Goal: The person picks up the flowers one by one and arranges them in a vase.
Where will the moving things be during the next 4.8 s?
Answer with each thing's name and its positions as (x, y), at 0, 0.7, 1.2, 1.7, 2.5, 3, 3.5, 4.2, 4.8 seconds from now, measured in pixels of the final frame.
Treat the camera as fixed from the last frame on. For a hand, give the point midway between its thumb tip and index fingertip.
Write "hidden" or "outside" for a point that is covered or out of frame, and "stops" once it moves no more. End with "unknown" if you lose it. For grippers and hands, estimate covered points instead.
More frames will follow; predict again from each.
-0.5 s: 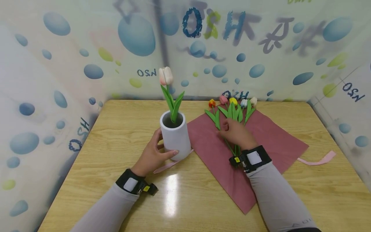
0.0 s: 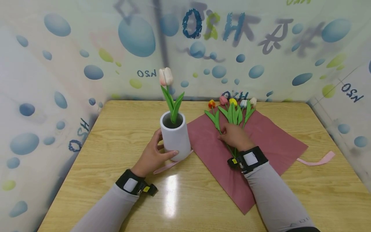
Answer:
orange tulip: (218, 126) (216, 127) (212, 122) (216, 113) (228, 103) (230, 101) (230, 99) (222, 87) (209, 84)
right hand: (217, 135) (216, 134) (212, 129) (214, 118) (223, 111) (223, 108) (223, 101) (214, 90) (197, 95)

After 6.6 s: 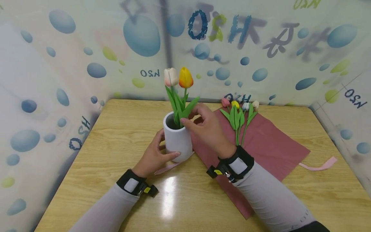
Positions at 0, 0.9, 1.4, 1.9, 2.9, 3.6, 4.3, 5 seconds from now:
bluish-white tulip: (241, 126) (241, 126) (241, 126) (241, 126) (242, 126) (241, 126) (244, 126) (250, 112)
right hand: (180, 117) (190, 122) (226, 113) (239, 112) (235, 127) (237, 127) (239, 127) (242, 116)

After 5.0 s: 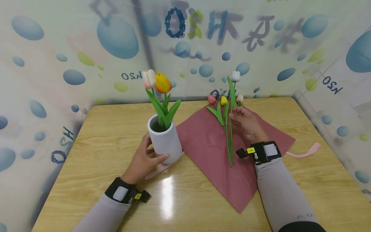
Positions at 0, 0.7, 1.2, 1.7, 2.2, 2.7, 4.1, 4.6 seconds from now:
bluish-white tulip: (232, 108) (238, 104) (234, 100) (223, 89) (217, 87) (205, 88) (171, 100) (166, 113)
right hand: (228, 112) (235, 104) (232, 100) (218, 90) (211, 89) (194, 97) (166, 112) (164, 117)

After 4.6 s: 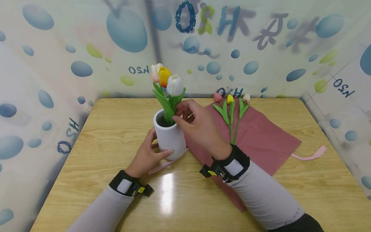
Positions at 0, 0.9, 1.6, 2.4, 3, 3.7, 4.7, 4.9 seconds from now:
orange tulip: (169, 103) (169, 103) (171, 105) (165, 104) (160, 106) (161, 105) (155, 109) (155, 110)
bluish-white tulip: (173, 110) (174, 110) (176, 111) (172, 105) (168, 102) (169, 102) (163, 103) (161, 102)
left hand: (164, 137) (164, 138) (162, 136) (159, 136) (156, 145) (158, 131) (159, 137) (161, 138)
right hand: (172, 113) (176, 125) (175, 137) (177, 134) (181, 131) (177, 135) stops

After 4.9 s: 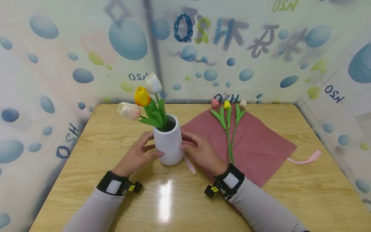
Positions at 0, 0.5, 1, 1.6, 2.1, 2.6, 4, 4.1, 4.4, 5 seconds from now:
yellow tulip: (228, 128) (228, 128) (228, 128) (228, 128) (228, 128) (228, 127) (230, 127) (231, 127) (234, 121) (234, 110)
right hand: (177, 139) (177, 139) (186, 131) (223, 113) (225, 125) (224, 133) (227, 130) (228, 129) (231, 125) (231, 114)

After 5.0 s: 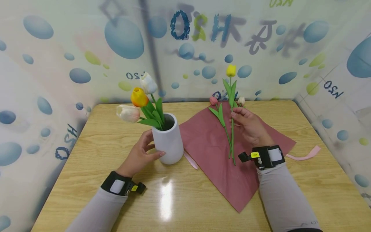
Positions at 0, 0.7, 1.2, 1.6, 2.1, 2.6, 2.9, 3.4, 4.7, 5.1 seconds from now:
yellow tulip: (232, 108) (232, 105) (231, 101) (228, 90) (216, 79) (198, 78) (185, 84) (177, 86) (166, 109) (167, 109)
right hand: (229, 112) (228, 110) (223, 106) (221, 92) (207, 86) (188, 92) (176, 101) (171, 105) (166, 114) (168, 113)

